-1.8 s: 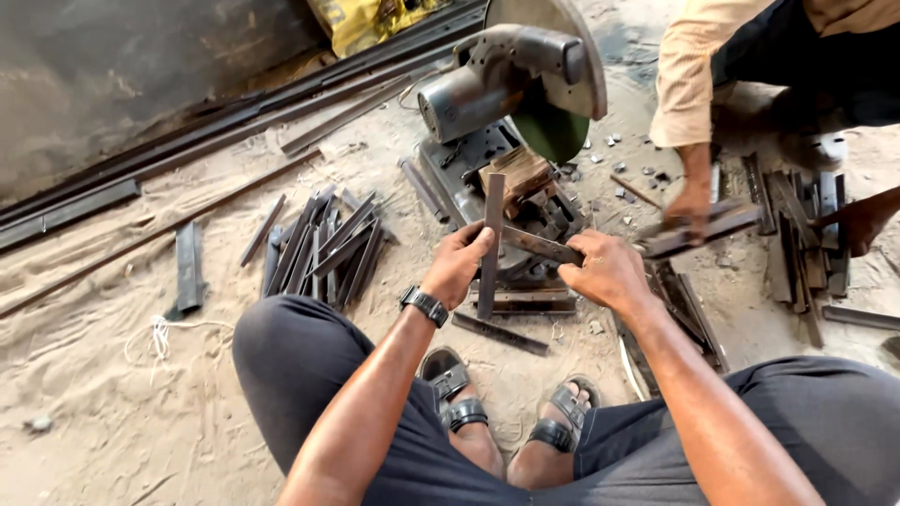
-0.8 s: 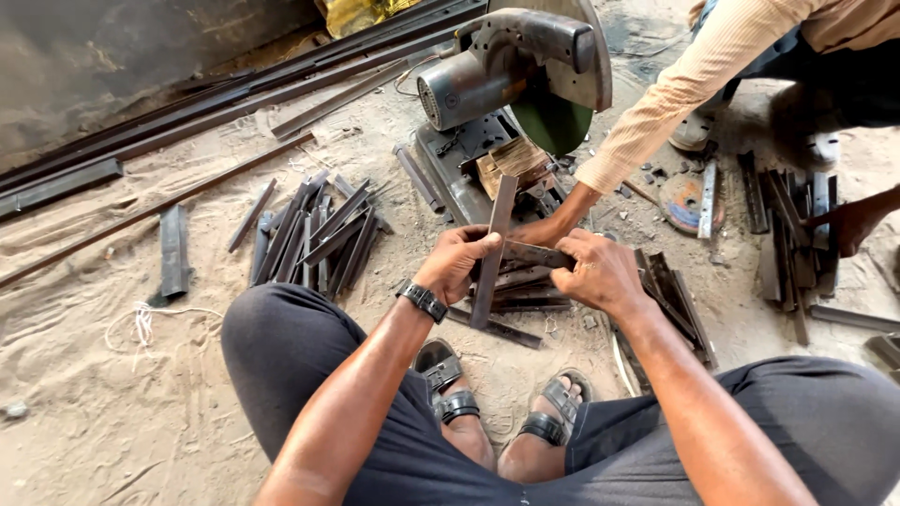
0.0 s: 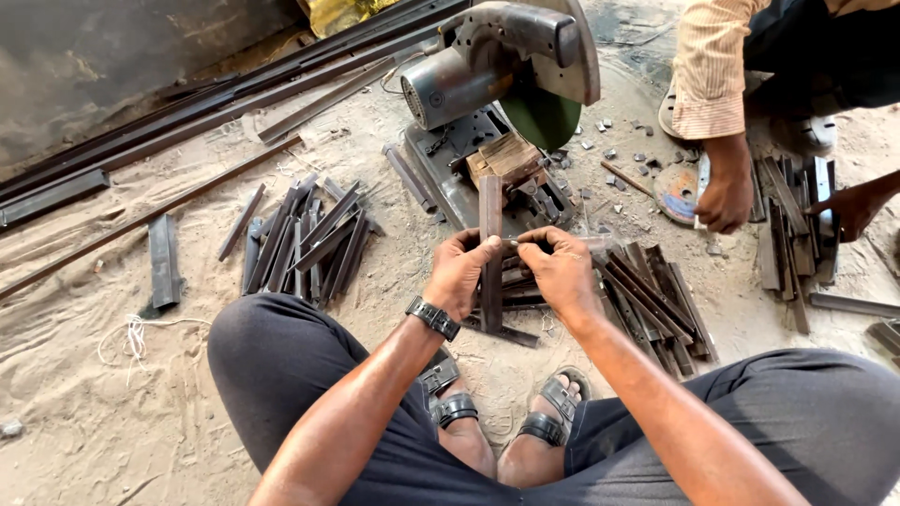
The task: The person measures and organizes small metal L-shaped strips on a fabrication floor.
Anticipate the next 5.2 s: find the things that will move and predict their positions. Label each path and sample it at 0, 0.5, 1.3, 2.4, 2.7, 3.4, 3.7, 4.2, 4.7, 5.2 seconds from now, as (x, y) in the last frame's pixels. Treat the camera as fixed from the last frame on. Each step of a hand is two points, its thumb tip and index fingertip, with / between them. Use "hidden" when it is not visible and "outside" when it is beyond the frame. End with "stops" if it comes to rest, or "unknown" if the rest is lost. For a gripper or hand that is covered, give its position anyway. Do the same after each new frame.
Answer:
long brown metal angle strip: (491, 253) (496, 254) (483, 243) (443, 244) (318, 203) (292, 212) (310, 226) (349, 222) (398, 217) (479, 249)
dark metal angle strip: (560, 246) (561, 243) (549, 220) (535, 264) (539, 274) (610, 295) (658, 282) hidden hidden hidden
dark metal angle strip: hidden hidden hidden hidden hidden hidden hidden hidden (518, 261) (537, 251)
small white chalk piece: (513, 243) (511, 243) (544, 247) hidden hidden hidden hidden hidden hidden hidden
left hand: (495, 240)/(494, 232) (501, 241)/(500, 233) (481, 227)/(482, 222) (441, 219)/(450, 226) (288, 193)/(324, 189) (270, 197)/(296, 190) (280, 212)/(310, 205) (320, 205)/(348, 200) (384, 197)/(404, 204) (472, 236)/(480, 227)
right hand: (522, 249)/(517, 244) (517, 244)/(515, 242) (550, 252)/(551, 247) (545, 284)/(542, 261) (546, 295)/(553, 272) (605, 304)/(612, 291) (635, 293)/(646, 278) (518, 283)/(513, 261) (544, 265)/(544, 249) (557, 271)/(552, 248)

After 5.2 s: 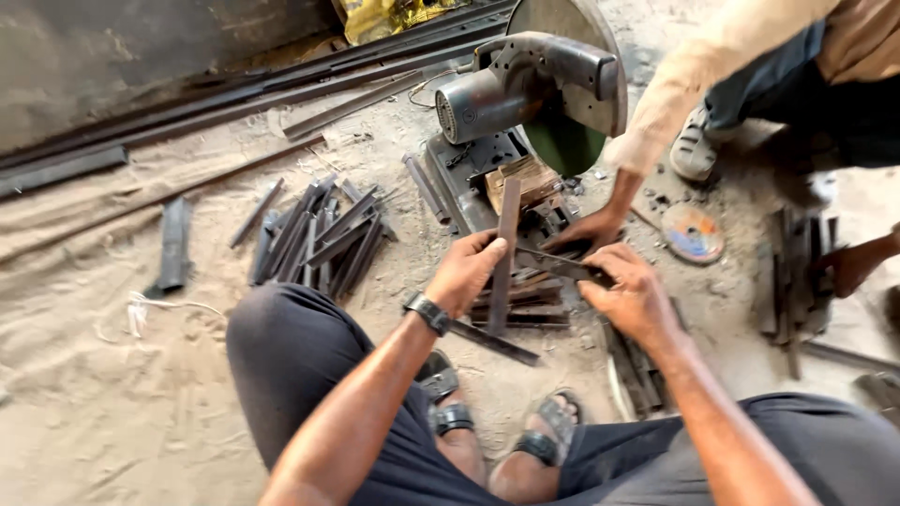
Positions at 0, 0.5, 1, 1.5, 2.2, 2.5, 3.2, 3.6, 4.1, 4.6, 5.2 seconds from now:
long brown metal angle strip: (505, 256) (505, 260) (497, 255) (506, 248) (499, 240) (507, 241) (482, 240) (480, 239) (508, 262) (512, 265) (509, 243)
dark metal angle strip: (565, 267) (559, 272) (573, 256) (591, 244) (588, 222) (615, 225) (638, 249) (589, 270) (556, 313) (565, 312) (596, 264)
small white chalk piece: hidden hidden hidden (527, 243) hidden hidden hidden hidden hidden hidden (570, 245)
left hand: (502, 242)/(509, 236) (504, 248)/(510, 243) (501, 244)/(505, 234) (508, 240)/(511, 228) (499, 231)/(501, 219) (502, 229)/(508, 226) (471, 217)/(496, 218) (474, 215)/(495, 221) (509, 255)/(517, 248) (515, 260)/(521, 259) (511, 234)/(515, 235)
right hand: (581, 289)/(580, 266) (580, 291)/(585, 269) (563, 266)/(561, 249) (533, 250)/(536, 242) (536, 285)/(540, 276) (599, 263)/(596, 253) (637, 245)/(626, 235) (590, 252)/(569, 255) (544, 310)/(550, 306) (554, 310)/(545, 305) (571, 251)/(574, 232)

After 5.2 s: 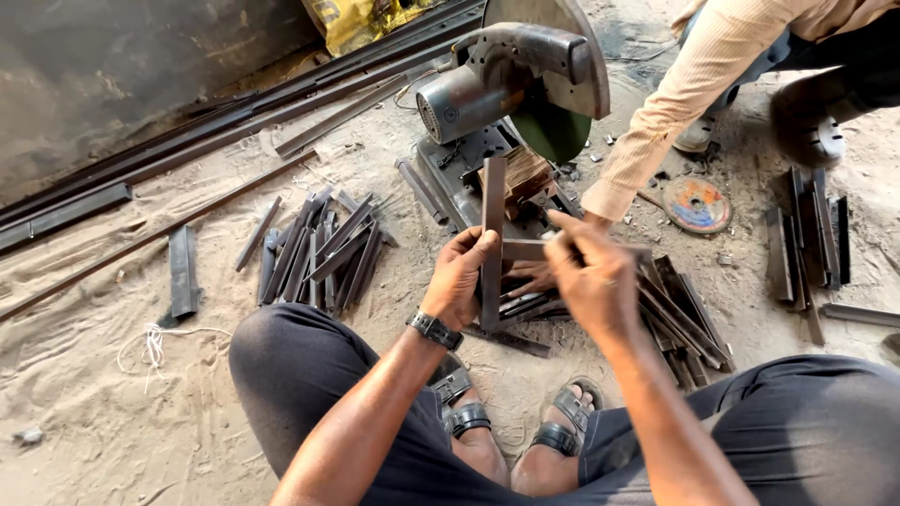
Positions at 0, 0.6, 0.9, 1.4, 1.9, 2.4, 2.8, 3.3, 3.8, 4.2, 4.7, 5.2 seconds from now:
long brown metal angle strip: (492, 243) (496, 246) (491, 243) (464, 235) (461, 233) (487, 255) (457, 272) (422, 231) (423, 250) (465, 254) (511, 261) (516, 276)
dark metal angle strip: (574, 252) (577, 237) (580, 236) (574, 214) (578, 215) (610, 238) (639, 279) (677, 335) stops
dark metal angle strip: hidden hidden hidden hidden hidden hidden hidden hidden (542, 305) (592, 280) (585, 287) (586, 292)
small white chalk piece: (550, 236) (513, 244) (520, 247) (535, 251) hidden hidden hidden hidden hidden hidden hidden hidden
left hand: (492, 234)/(498, 233) (496, 242)/(499, 236) (492, 244)/(493, 236) (454, 226)/(461, 234) (452, 226)/(460, 236) (480, 239)/(501, 249) (424, 236)/(447, 243) (397, 220)/(426, 219) (405, 235)/(429, 239) (456, 235)/(475, 244) (513, 256)/(515, 239) (520, 268)/(523, 252)
right hand: (551, 242)/(551, 222) (517, 254)/(522, 244) (513, 256)/(513, 245) (540, 256)/(544, 251) (623, 242)/(619, 228) (603, 228)/(590, 226) (681, 302)/(692, 293) (554, 288)/(545, 281) (573, 308)/(571, 296) (614, 288)/(599, 280) (601, 293)/(589, 286) (610, 297)/(591, 290)

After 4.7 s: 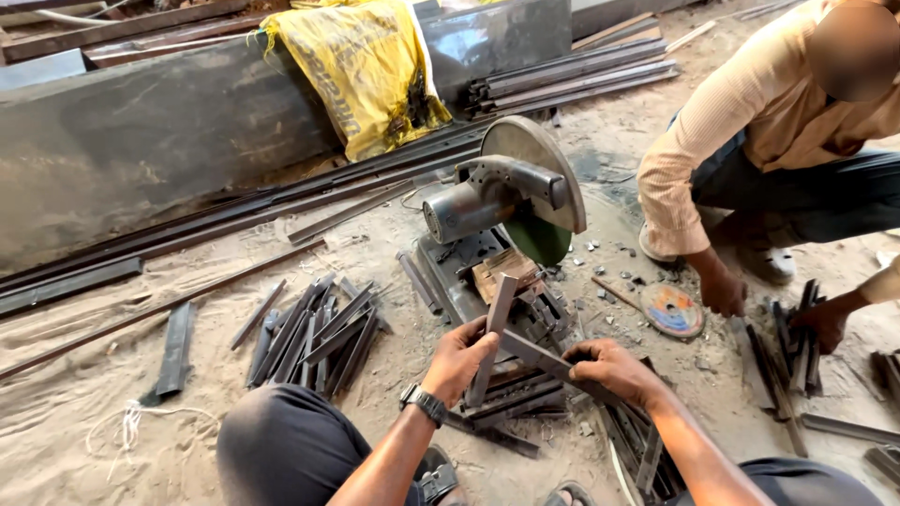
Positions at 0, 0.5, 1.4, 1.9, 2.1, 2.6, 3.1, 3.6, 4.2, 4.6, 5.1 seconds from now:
long brown metal angle strip: (491, 340) (495, 355) (493, 337) (472, 320) (470, 318) (458, 314) (478, 335) (495, 364) (508, 344) (501, 349) (483, 342)
dark metal angle strip: (560, 368) (560, 374) (562, 315) (545, 286) (541, 284) (525, 279) (555, 306) (595, 301) (559, 352) (556, 355) (548, 340)
small white chalk piece: hidden hidden (528, 326) (488, 312) (484, 312) hidden hidden hidden hidden hidden hidden
left hand: (493, 335)/(495, 320) (499, 347)/(503, 332) (492, 333)/(490, 328) (471, 323)/(468, 312) (469, 323)/(465, 313) (459, 321)/(454, 310) (476, 340)/(473, 330) (496, 353)/(501, 342) (508, 334)/(515, 329) (503, 340)/(507, 335) (488, 335)/(487, 330)
right hand: (575, 375)/(563, 368) (582, 379)/(565, 372) (530, 337)/(531, 329) (494, 319)/(499, 311) (485, 320)/(492, 314) (499, 363)/(494, 348) (559, 328)/(549, 319) (591, 324)/(595, 319) (577, 371)/(570, 349) (570, 367)/(564, 349) (573, 319)/(568, 304)

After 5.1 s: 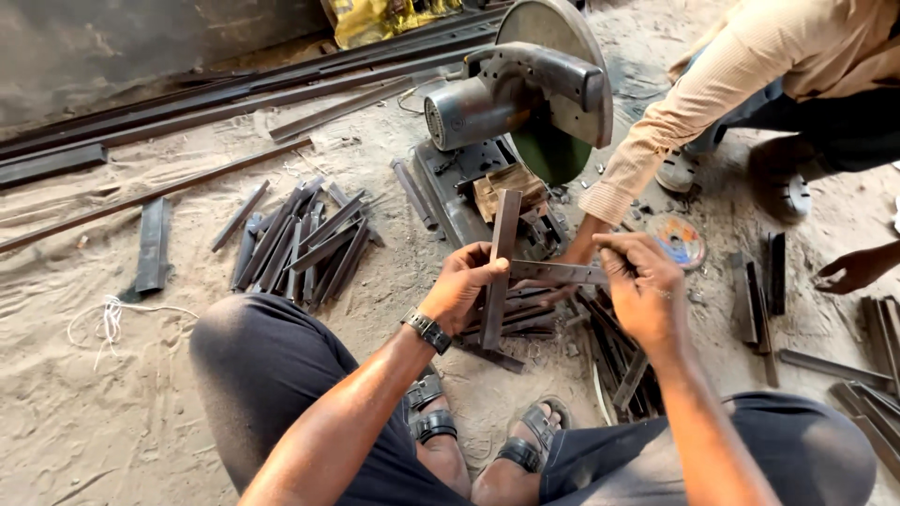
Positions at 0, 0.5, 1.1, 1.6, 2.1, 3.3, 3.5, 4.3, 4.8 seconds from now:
long brown metal angle strip: (499, 270) (497, 269) (489, 267) (446, 271) (472, 285) (358, 224) (360, 228) (413, 239) (494, 268)
dark metal angle strip: (570, 273) (575, 261) (569, 258) (507, 271) (520, 295) (651, 338) stops
dark metal angle strip: hidden hidden hidden hidden hidden (492, 285) (489, 283) (515, 283) (552, 275)
left hand: (505, 263)/(505, 257) (500, 265)/(501, 257) (494, 265)/(494, 256) (446, 270)/(445, 258) (474, 282)/(477, 269) (335, 204)/(362, 203) (334, 210)/(358, 210) (401, 221)/(420, 225) (495, 251)/(500, 240)
right hand: (605, 253)/(602, 236) (522, 272)/(525, 261) (502, 268)/(511, 262) (548, 269)/(553, 260) (536, 314)/(533, 288) (511, 298)/(498, 281) (515, 294)/(498, 282) (530, 291)/(526, 276) (571, 285)/(567, 267)

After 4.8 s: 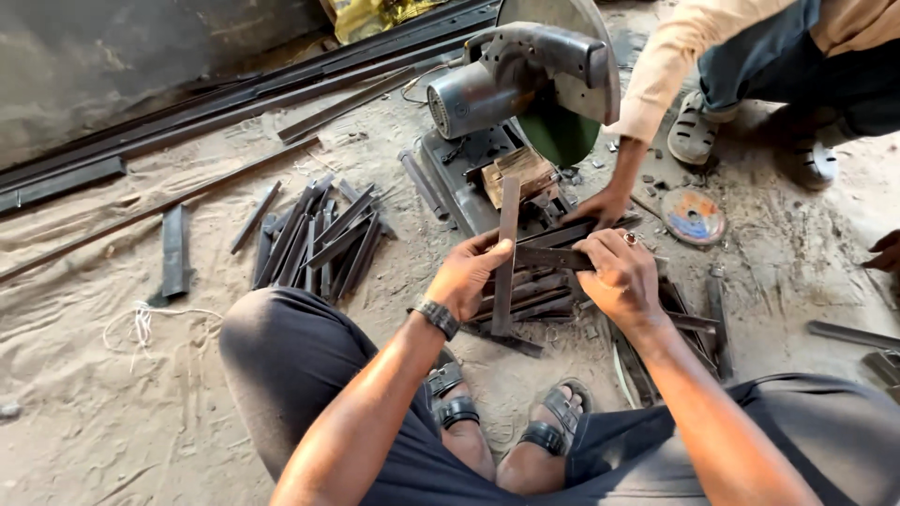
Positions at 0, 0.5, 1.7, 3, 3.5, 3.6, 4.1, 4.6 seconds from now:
long brown metal angle strip: (506, 256) (501, 262) (514, 252) (515, 285) (511, 263) (511, 266) (508, 266) (502, 258)
dark metal angle strip: (565, 259) (574, 259) (590, 229) (608, 243) (556, 276) (556, 279) (556, 272) (575, 257)
left hand: (506, 239)/(510, 227) (501, 256)/(505, 253) (515, 255)/(518, 241) (522, 273)/(524, 258) (512, 248)/(515, 241) (514, 254)/(518, 245) (514, 256)/(515, 251) (508, 246)/(508, 244)
right hand: (585, 268)/(580, 250) (584, 263)/(577, 247) (534, 261)/(536, 247) (596, 243)/(600, 238) (568, 291)/(564, 268) (569, 294)/(562, 272) (565, 287)/(557, 260) (529, 263)/(529, 254)

